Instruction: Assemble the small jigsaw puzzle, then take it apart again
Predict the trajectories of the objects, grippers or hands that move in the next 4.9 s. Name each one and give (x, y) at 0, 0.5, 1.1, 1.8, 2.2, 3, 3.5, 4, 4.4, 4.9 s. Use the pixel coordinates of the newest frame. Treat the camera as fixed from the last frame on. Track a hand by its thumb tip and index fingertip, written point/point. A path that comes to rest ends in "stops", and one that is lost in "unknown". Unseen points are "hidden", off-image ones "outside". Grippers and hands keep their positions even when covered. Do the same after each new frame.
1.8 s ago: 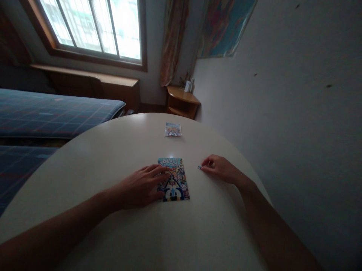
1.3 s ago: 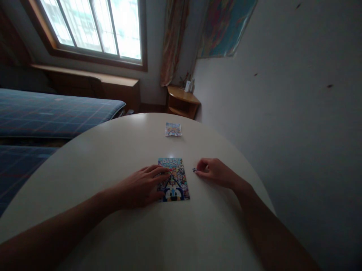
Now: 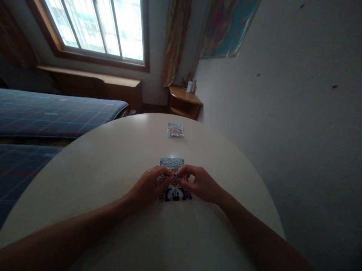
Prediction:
small colorful cartoon jigsaw puzzle: (174, 180) (174, 180) (174, 180) (174, 180) (174, 180) (173, 178) (194, 151) (204, 137) stops
left hand: (171, 177)/(172, 180) (171, 180)/(173, 181) (169, 180)/(172, 181) (168, 193)/(177, 191) (167, 193)/(178, 189) (155, 167)/(159, 156) (156, 167)/(159, 157) (155, 167)/(159, 156) (156, 169)/(161, 157) (160, 179)/(164, 162)
right hand: (176, 182)/(175, 178) (179, 189)/(179, 184) (177, 190)/(176, 184) (185, 189)/(177, 190) (186, 190)/(178, 192) (168, 202)/(158, 182) (193, 162)/(188, 156) (192, 144)/(201, 137) (189, 148)/(197, 139) unknown

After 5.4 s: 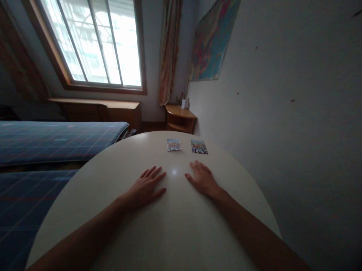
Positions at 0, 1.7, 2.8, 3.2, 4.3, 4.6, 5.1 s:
small colorful cartoon jigsaw puzzle: (199, 147) (171, 191) (158, 203) (158, 205) (162, 191) (165, 188) (170, 186)
right hand: (187, 174)/(191, 163) (178, 205)/(174, 186) (166, 215)/(162, 187) (164, 215)/(157, 181) (166, 202)/(163, 175) (168, 187)/(168, 174) (172, 183)/(172, 178)

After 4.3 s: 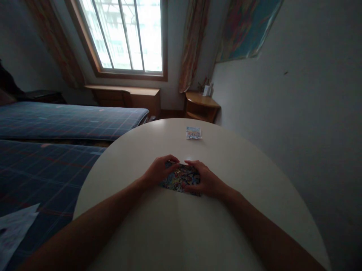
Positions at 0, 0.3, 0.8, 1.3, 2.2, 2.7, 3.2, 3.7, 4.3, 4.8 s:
small colorful cartoon jigsaw puzzle: (183, 178) (185, 175) (190, 174) (190, 176) (191, 175) (190, 170) (191, 169) (189, 170) stops
left hand: (179, 164)/(179, 164) (186, 159)/(186, 157) (188, 163)/(185, 152) (191, 175)/(189, 159) (191, 167)/(191, 161) (192, 162)/(190, 158) (193, 167)/(191, 159) (187, 160)/(186, 160) (186, 160)/(186, 155) (190, 161)/(187, 160)
right hand: (185, 189)/(184, 162) (187, 175)/(188, 163) (193, 171)/(193, 167) (197, 168)/(197, 164) (199, 163)/(198, 162) (194, 174)/(193, 158) (197, 166)/(195, 164) (199, 164)/(197, 163) (200, 166)/(197, 165) (196, 167)/(195, 168)

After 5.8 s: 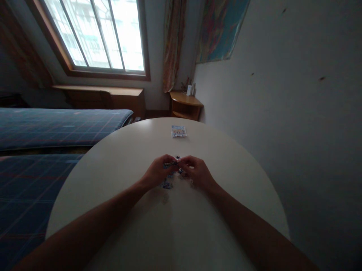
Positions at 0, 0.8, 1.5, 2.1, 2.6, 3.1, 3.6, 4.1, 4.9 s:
left hand: (179, 166)/(177, 163) (177, 163)/(178, 165) (168, 172)/(171, 167) (161, 164)/(163, 162) (157, 185)/(164, 171) (147, 181)/(149, 176) (165, 176)/(166, 175) (169, 164)/(169, 165) (176, 168)/(175, 173)
right hand: (179, 163)/(178, 163) (181, 162)/(179, 161) (185, 172)/(182, 170) (157, 204)/(154, 182) (172, 182)/(169, 173) (172, 179)/(172, 176) (172, 173)/(171, 172) (179, 164)/(179, 163) (180, 170)/(178, 172)

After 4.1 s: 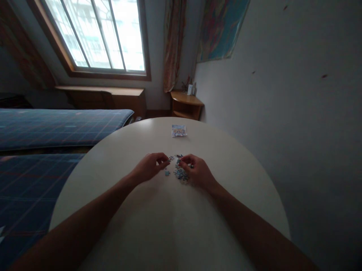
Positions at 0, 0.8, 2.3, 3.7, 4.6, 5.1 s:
left hand: (169, 163)/(169, 164) (176, 167)/(175, 172) (175, 169)/(174, 166) (181, 180)/(181, 175) (176, 169)/(176, 168) (176, 173)/(179, 169)
right hand: (180, 163)/(179, 162) (180, 169)/(179, 170) (183, 182)/(182, 170) (183, 180)/(181, 177) (193, 184)/(187, 167) (193, 163)/(190, 161)

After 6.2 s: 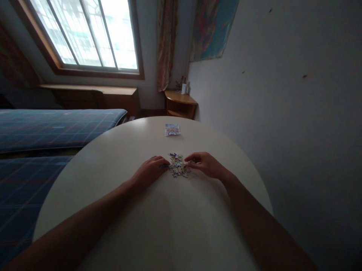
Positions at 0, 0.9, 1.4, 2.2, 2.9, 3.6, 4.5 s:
small colorful cartoon jigsaw puzzle: (179, 166) (173, 166) (175, 169) (172, 168) (162, 167) (127, 145) (124, 145)
left hand: (168, 167)/(170, 166) (166, 166)/(168, 156) (166, 164)/(169, 161) (162, 156)/(163, 157) (158, 149)/(165, 145) (121, 135)/(127, 137) (150, 150)/(153, 143)
right hand: (187, 165)/(184, 162) (170, 174)/(165, 163) (178, 161)/(173, 154) (180, 158)/(175, 157) (155, 183)/(162, 152) (122, 151)/(126, 142) (179, 154)/(176, 153)

